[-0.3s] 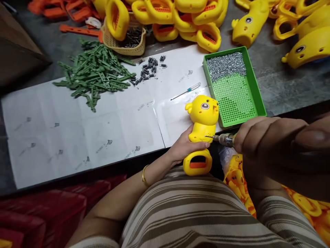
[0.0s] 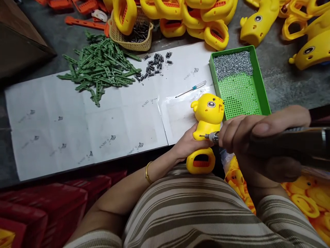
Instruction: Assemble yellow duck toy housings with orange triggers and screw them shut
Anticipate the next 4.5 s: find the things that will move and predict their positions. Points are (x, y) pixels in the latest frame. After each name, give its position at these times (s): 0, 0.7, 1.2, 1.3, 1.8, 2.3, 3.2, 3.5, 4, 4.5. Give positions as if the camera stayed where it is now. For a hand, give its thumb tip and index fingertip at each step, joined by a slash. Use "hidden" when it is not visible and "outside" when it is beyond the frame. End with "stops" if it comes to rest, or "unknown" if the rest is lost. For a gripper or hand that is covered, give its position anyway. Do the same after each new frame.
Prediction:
yellow duck toy with orange trigger: (206, 132) (206, 130) (204, 106) (203, 105) (204, 102) stops
gray electric screwdriver: (326, 140) outside outside outside outside outside (314, 117) (314, 118) (324, 127) outside
left hand: (217, 144)/(212, 123) (217, 140)/(207, 124) (210, 117)/(199, 103) (210, 115)/(199, 103) (211, 113)/(200, 101) (213, 109)/(203, 99) stops

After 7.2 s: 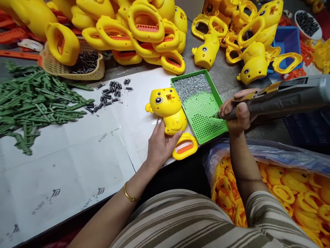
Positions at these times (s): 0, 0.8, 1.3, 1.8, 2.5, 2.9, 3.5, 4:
yellow duck toy with orange trigger: (174, 122) (176, 120) (176, 122) (174, 123) (171, 129) stops
gray electric screwdriver: (276, 101) (240, 164) (208, 178) (213, 158) (309, 149) (263, 144) (257, 162) (245, 167)
left hand: (181, 132)/(171, 122) (180, 134)/(175, 122) (180, 134)/(175, 124) (180, 133)/(176, 129) (179, 157)/(174, 151) (173, 159)/(169, 153) (175, 168)/(176, 165) (144, 151)/(153, 155)
right hand: (242, 102)/(239, 98) (239, 183)/(223, 153) (176, 190)/(168, 170) (165, 189)/(171, 154) (261, 142)/(247, 133) (245, 150)/(221, 120) (241, 165)/(213, 143) (265, 169)/(221, 139)

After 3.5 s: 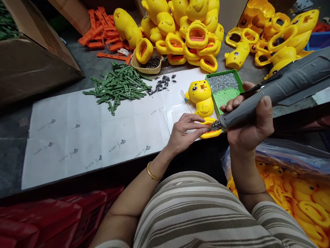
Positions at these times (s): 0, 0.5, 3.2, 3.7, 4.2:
gray electric screwdriver: (276, 92) (268, 101) (235, 110) (249, 118) (249, 124)
yellow duck toy with orange trigger: (166, 23) (166, 23) (166, 23) (160, 23) (157, 12)
left hand: (207, 130)/(208, 128) (187, 114)/(190, 122) (107, 198)/(114, 194) (158, 23)/(146, 17) outside/(157, 10)
right hand: (266, 96)/(248, 90) (281, 95)/(253, 87) (217, 114)/(216, 109) (226, 119)/(227, 110) (233, 125)/(231, 115)

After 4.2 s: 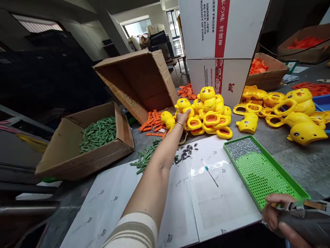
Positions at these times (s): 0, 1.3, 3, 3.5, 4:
gray electric screwdriver: (307, 224) outside (298, 179) (296, 174) (294, 169)
yellow duck toy with orange trigger: (188, 112) (231, 195) (242, 217) (242, 216) (239, 215)
left hand: (189, 106)/(187, 110) (218, 167)/(216, 179) (242, 195)/(231, 182) (245, 192)/(233, 181) (244, 189)/(235, 182)
right hand: (281, 221)/(271, 201) (329, 212)/(323, 195) (295, 174)/(271, 160) unknown

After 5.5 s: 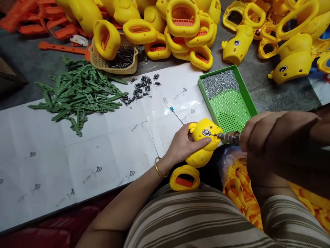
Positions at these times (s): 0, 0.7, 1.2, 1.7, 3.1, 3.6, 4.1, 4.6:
gray electric screwdriver: (294, 150) (299, 139) (303, 133) (307, 86) (322, 93) (311, 83) (312, 81) (323, 132)
yellow duck toy with orange trigger: (200, 153) (198, 153) (197, 152) (199, 146) (201, 143) stops
left hand: (211, 139)/(200, 126) (210, 145)/(201, 129) (211, 141)/(200, 128) (210, 135)/(196, 123) stops

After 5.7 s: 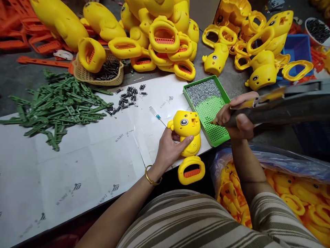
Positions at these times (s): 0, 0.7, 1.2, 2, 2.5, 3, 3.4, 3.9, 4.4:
gray electric screwdriver: (278, 109) (260, 93) (266, 150) (271, 135) (265, 100) (258, 103) (242, 174) (233, 165) (267, 162)
yellow duck toy with orange trigger: (190, 144) (190, 143) (191, 140) (192, 140) (191, 140) (191, 139) (191, 140) (190, 140) (186, 133)
left hand: (192, 137)/(180, 130) (192, 136)/(180, 129) (194, 133)/(181, 127) (195, 134)/(181, 127) (194, 133)/(181, 126) (193, 134)/(180, 124) (194, 134)/(182, 122) (192, 134)/(180, 122) (187, 128)/(175, 119)
right hand: (240, 118)/(239, 106) (223, 106)/(223, 101) (263, 165)/(248, 144) (231, 151)/(227, 138) (229, 110)/(229, 102) (225, 115)/(225, 101) (258, 210)/(237, 176) (201, 184)/(204, 169) (257, 167)/(245, 145)

